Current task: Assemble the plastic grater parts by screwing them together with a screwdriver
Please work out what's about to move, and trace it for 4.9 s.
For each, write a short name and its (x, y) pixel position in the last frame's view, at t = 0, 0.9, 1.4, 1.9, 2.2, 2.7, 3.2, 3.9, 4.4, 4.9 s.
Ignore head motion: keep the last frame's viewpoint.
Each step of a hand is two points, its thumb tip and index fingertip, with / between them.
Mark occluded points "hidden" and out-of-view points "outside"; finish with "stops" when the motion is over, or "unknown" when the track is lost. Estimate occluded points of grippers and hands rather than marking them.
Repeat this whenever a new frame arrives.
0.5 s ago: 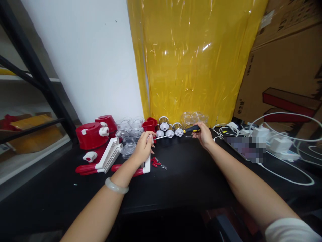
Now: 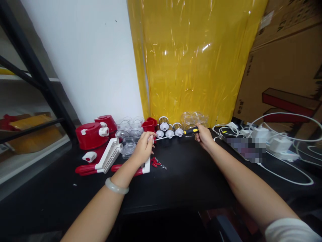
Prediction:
left hand: (153, 137)/(157, 136) (152, 136)/(156, 136) (153, 138)/(157, 136) (153, 136)/(156, 136) (153, 136)/(156, 136) (154, 137)/(158, 136) (154, 137)/(157, 137) (155, 136)/(157, 136) (148, 130)/(157, 133) (148, 130)/(160, 138)
right hand: (196, 122)/(195, 129) (195, 122)/(194, 125) (194, 124)/(197, 132) (196, 124)/(195, 125) (196, 121)/(196, 126) (197, 121)/(197, 130) (198, 121)/(196, 125) (200, 120)/(198, 126) (203, 118)/(200, 125) (202, 118)/(199, 125)

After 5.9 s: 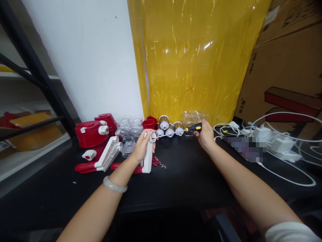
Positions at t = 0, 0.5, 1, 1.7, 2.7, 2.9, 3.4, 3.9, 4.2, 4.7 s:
right hand: (202, 118)/(199, 124) (203, 118)/(200, 123) (201, 118)/(198, 123) (199, 119)/(198, 127) (197, 119)/(196, 126) (199, 120)/(195, 126) (197, 123)/(193, 124) (198, 122)/(196, 126) stops

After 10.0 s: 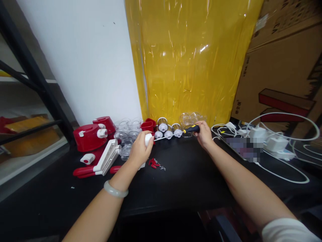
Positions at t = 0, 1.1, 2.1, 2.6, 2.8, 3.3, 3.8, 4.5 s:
white crank handle with red grip: (143, 161) (145, 154) (147, 146) (146, 146) (145, 146) (145, 146) (145, 145) (140, 152)
left hand: (152, 138)/(151, 134) (153, 138)/(152, 133) (155, 140)/(152, 132) (154, 139)/(151, 132) (153, 139)/(151, 132) (153, 138)/(150, 131) (153, 138)/(150, 131) (140, 129)/(145, 132)

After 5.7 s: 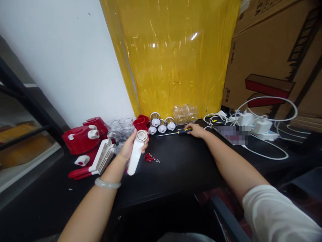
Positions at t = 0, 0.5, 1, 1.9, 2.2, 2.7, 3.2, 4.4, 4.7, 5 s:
white crank handle with red grip: (136, 154) (126, 174) (116, 178) (107, 183) (106, 184) (115, 180) stops
clear plastic grater housing: (191, 113) (191, 113) (190, 113) (168, 128) (161, 138) (152, 136) stops
small clear plastic mount: (120, 150) (120, 150) (120, 150) (120, 150) (120, 150) (122, 150) (124, 149) (143, 97) (144, 110) (149, 120)
left hand: (140, 129)/(149, 134) (149, 155)/(142, 150) (131, 182)/(132, 166) (129, 176)/(130, 161) (128, 174)/(128, 159) (122, 148)/(124, 142) (126, 149)/(129, 147) (138, 96)/(136, 92) (144, 106)/(144, 103) (146, 119)/(146, 118)
right hand: (186, 133)/(186, 129) (194, 118)/(198, 111) (190, 112)/(195, 110) (169, 120)/(179, 116) (159, 130)/(167, 126) (153, 133)/(160, 125) (151, 131)/(159, 118) (141, 108)/(140, 90) (147, 111)/(142, 104) (152, 128)/(142, 115)

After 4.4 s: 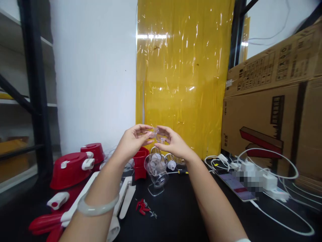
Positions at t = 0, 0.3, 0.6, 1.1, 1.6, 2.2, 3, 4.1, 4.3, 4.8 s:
white crank handle with red grip: (112, 231) (112, 231) (112, 231) (112, 231) (112, 231) (112, 231) (112, 231) (203, 138) (210, 146) (199, 161)
small clear plastic mount: (157, 135) (156, 146) (156, 157) (157, 161) (158, 160) (158, 162) (158, 162) (158, 162) (160, 165) (157, 163)
left hand: (156, 134)/(152, 129) (157, 144)/(157, 140) (154, 155)/(154, 154) (153, 160)/(152, 157) (156, 166)/(152, 161) (159, 165)/(153, 165) (160, 166)/(154, 162) (162, 165)/(160, 157) (165, 170)/(164, 159) (157, 172)/(161, 164)
right hand: (154, 144)/(155, 127) (158, 148)/(153, 140) (159, 166)/(151, 150) (163, 171)/(150, 155) (164, 173)/(150, 157) (164, 168)/(152, 153) outside/(113, 219) (212, 147)/(211, 141) (213, 151)/(216, 148) (202, 164)/(204, 162)

